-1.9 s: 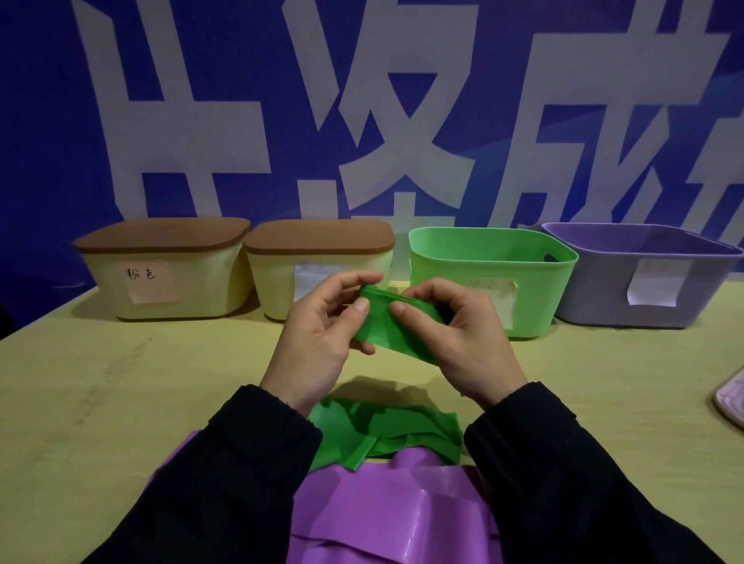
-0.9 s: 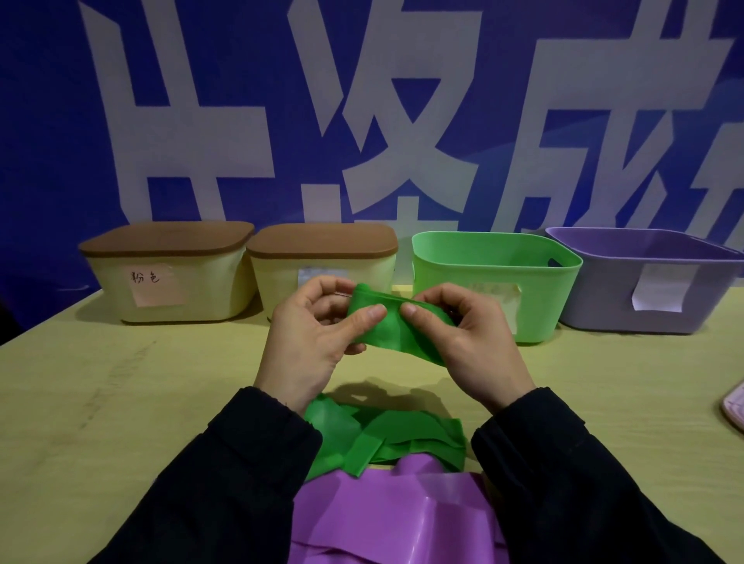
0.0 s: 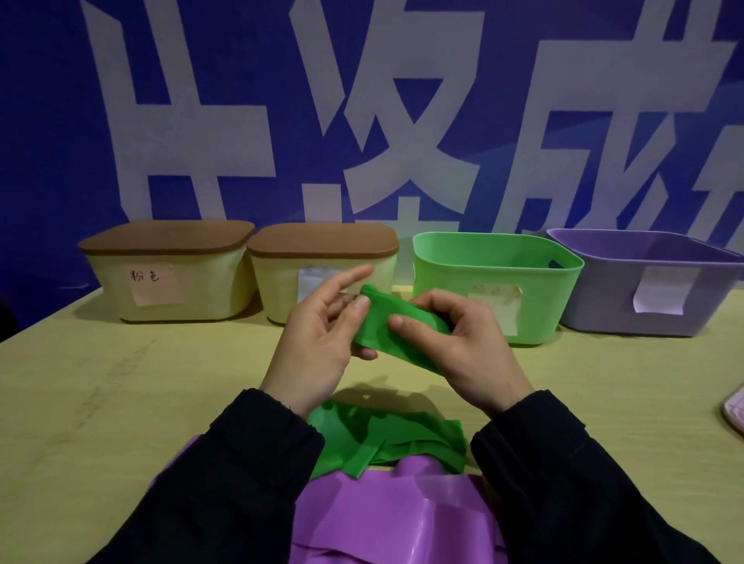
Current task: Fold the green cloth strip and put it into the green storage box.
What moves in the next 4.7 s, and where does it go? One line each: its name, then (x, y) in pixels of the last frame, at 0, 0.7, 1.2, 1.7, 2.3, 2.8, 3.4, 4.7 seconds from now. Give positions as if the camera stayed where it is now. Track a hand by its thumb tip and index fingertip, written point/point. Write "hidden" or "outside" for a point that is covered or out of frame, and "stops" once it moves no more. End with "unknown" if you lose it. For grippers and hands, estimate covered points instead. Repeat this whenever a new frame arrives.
green cloth strip: (398, 328) (397, 315) (397, 311) (401, 312) (397, 315) (394, 312) (397, 310) (396, 319)
left hand: (361, 300)/(377, 276) (355, 291)/(360, 268) (354, 294)/(363, 271) (364, 297)/(377, 271) (372, 301)/(376, 279) (366, 300)/(369, 263) (375, 302)/(372, 270) (389, 306)/(385, 279)
right hand: (393, 318)/(402, 327) (413, 315)/(421, 316) (422, 310)/(417, 309) (415, 309)/(415, 312) (409, 312)/(401, 312) (415, 303)/(398, 307) (418, 300)/(396, 301) (405, 310)/(392, 308)

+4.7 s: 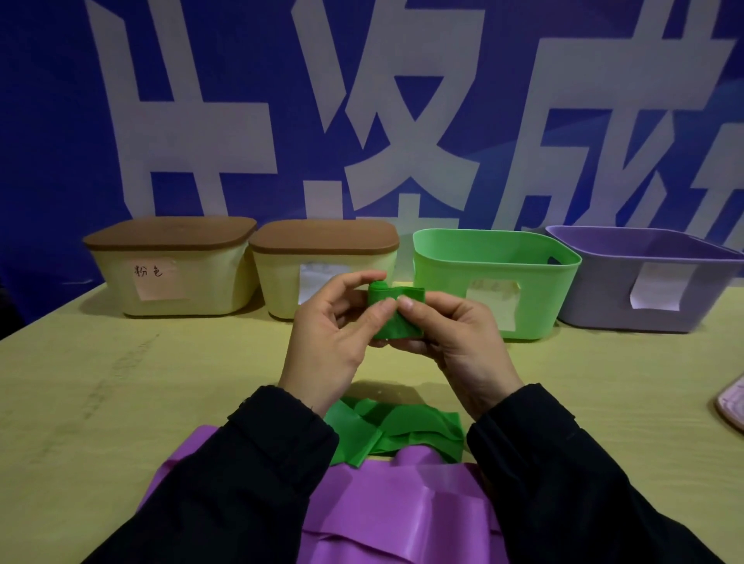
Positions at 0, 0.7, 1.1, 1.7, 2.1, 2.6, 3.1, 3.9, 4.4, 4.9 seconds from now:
green cloth strip: (395, 313) (389, 306) (391, 303) (390, 305) (380, 305) (472, 242) (488, 254) hidden hidden hidden
green cloth strip: (366, 430) (366, 430) (366, 430) (366, 430) (366, 430) (366, 430) (366, 430) (366, 430) (348, 414) (349, 348)
left hand: (389, 300)/(385, 274) (382, 301)/(378, 275) (384, 300)/(392, 278) (371, 303)/(392, 277) (385, 300)/(396, 286) (464, 238)/(456, 223) (483, 244)/(470, 251) (310, 359)/(289, 370) (335, 469)/(302, 443) (305, 247)/(304, 260)
right hand: (405, 304)/(392, 303) (408, 302)/(404, 296) (409, 301)/(407, 294) (402, 304)/(409, 304) (389, 317)/(407, 318) (489, 245)/(493, 237) (505, 271)/(513, 240) (377, 380)/(368, 379) (385, 377)/(377, 380) (399, 295)/(380, 288)

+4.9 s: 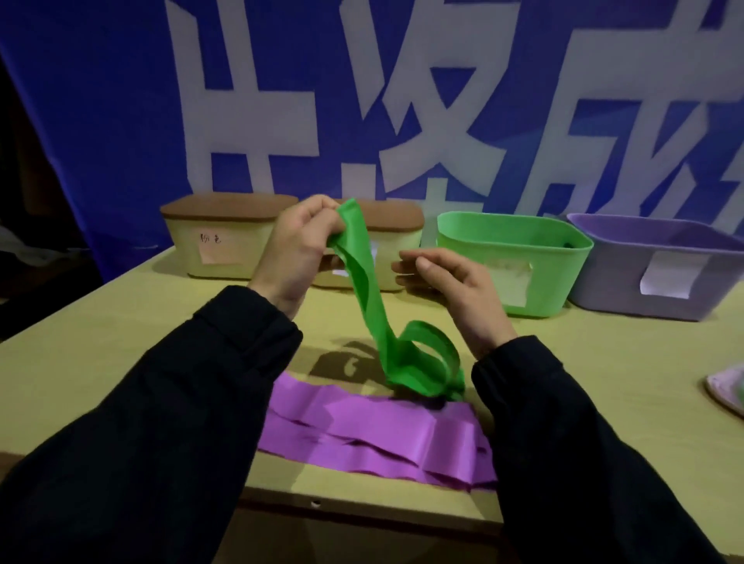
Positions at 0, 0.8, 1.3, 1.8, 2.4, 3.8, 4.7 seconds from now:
green cloth strip: (374, 308) (414, 312) (412, 314) (418, 317) (412, 314) (409, 311) (402, 314)
left hand: (344, 221)/(344, 231) (406, 253)/(435, 270) (427, 278)/(430, 271) (419, 274)/(439, 277) (416, 270)/(420, 271) (412, 275)/(418, 266) (414, 274)/(414, 259)
right hand: (418, 265)/(402, 259) (435, 266)/(437, 266) (440, 261)/(440, 251) (444, 251)/(415, 287) (428, 267)/(422, 278) (428, 274)/(422, 262) (425, 275)/(427, 269)

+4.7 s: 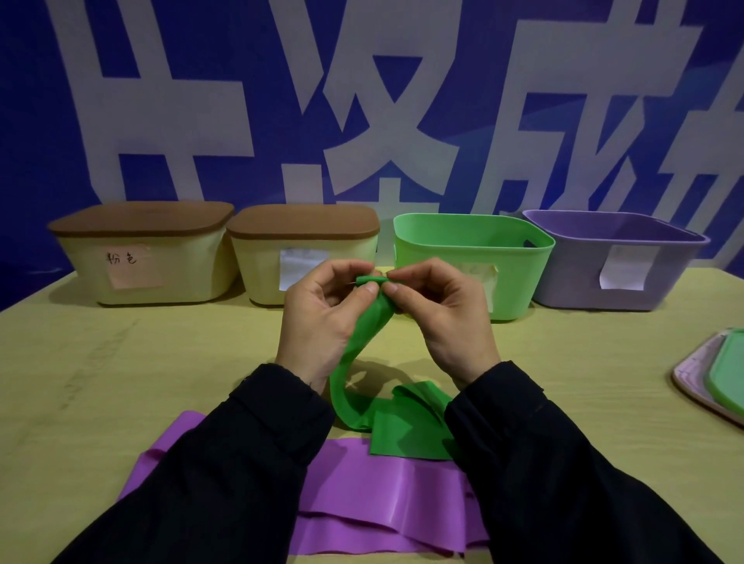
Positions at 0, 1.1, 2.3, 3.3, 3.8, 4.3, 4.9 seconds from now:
green cloth strip: (363, 331) (361, 328) (387, 341) (411, 334) (410, 322) (408, 317) (406, 315)
left hand: (374, 288)/(373, 272) (375, 291)/(375, 275) (376, 287)/(390, 293) (379, 284)/(384, 268) (380, 284)/(389, 270) (374, 280)/(385, 266) (375, 285)/(378, 261)
right hand: (387, 290)/(389, 282) (387, 288)/(384, 275) (383, 291)/(378, 281) (393, 287)/(394, 278) (402, 293)/(383, 274) (390, 285)/(389, 277) (392, 286)/(389, 273)

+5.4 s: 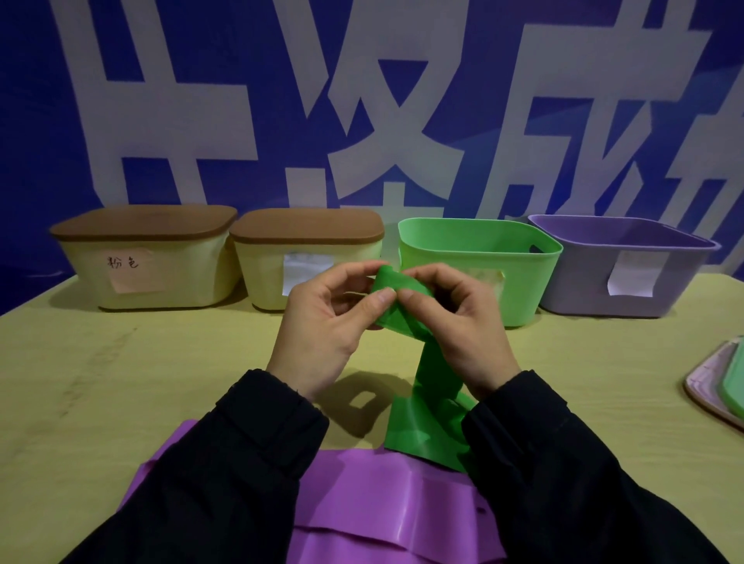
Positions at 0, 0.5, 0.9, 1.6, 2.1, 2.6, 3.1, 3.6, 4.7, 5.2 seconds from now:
left hand: (388, 295)/(388, 266) (367, 279)/(383, 258) (371, 282)/(381, 266) (373, 284)/(379, 263) (377, 284)/(394, 260) (392, 300)/(381, 278) (391, 299)/(381, 285) (393, 298)/(399, 276) (373, 293)/(383, 273) (374, 293)/(392, 275)
right hand: (400, 293)/(396, 286) (403, 287)/(407, 290) (395, 294)/(396, 280) (395, 294)/(386, 278) (405, 290)/(406, 286) (400, 290)/(398, 293) (396, 297)/(396, 299) (396, 298)/(401, 293) (399, 300)/(404, 309) (395, 300)/(402, 312)

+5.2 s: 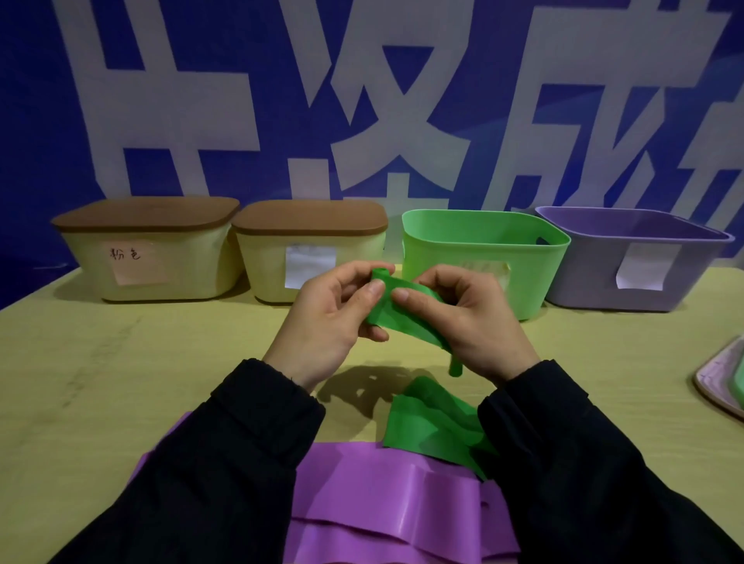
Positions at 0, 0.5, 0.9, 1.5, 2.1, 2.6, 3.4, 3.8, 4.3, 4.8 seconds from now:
green cloth strip: (406, 313) (402, 305) (402, 301) (405, 298) (402, 295) (399, 286) (398, 289) (394, 289) (391, 287) (387, 287)
left hand: (377, 285)/(395, 266) (372, 280)/(377, 255) (380, 290)/(380, 259) (371, 278)/(377, 260) (368, 276)/(390, 253) (375, 276)/(372, 244) (390, 278)/(385, 257) (375, 279)/(392, 252) (380, 283)/(383, 247) (393, 284)/(374, 267)
right hand: (398, 292)/(405, 304) (408, 291)/(411, 293) (412, 293)/(416, 291) (418, 282)/(421, 280) (414, 283)/(409, 282) (417, 282)/(415, 284) (412, 284)/(409, 285) (405, 290)/(401, 289) (402, 291)/(403, 284) (401, 290)/(402, 282)

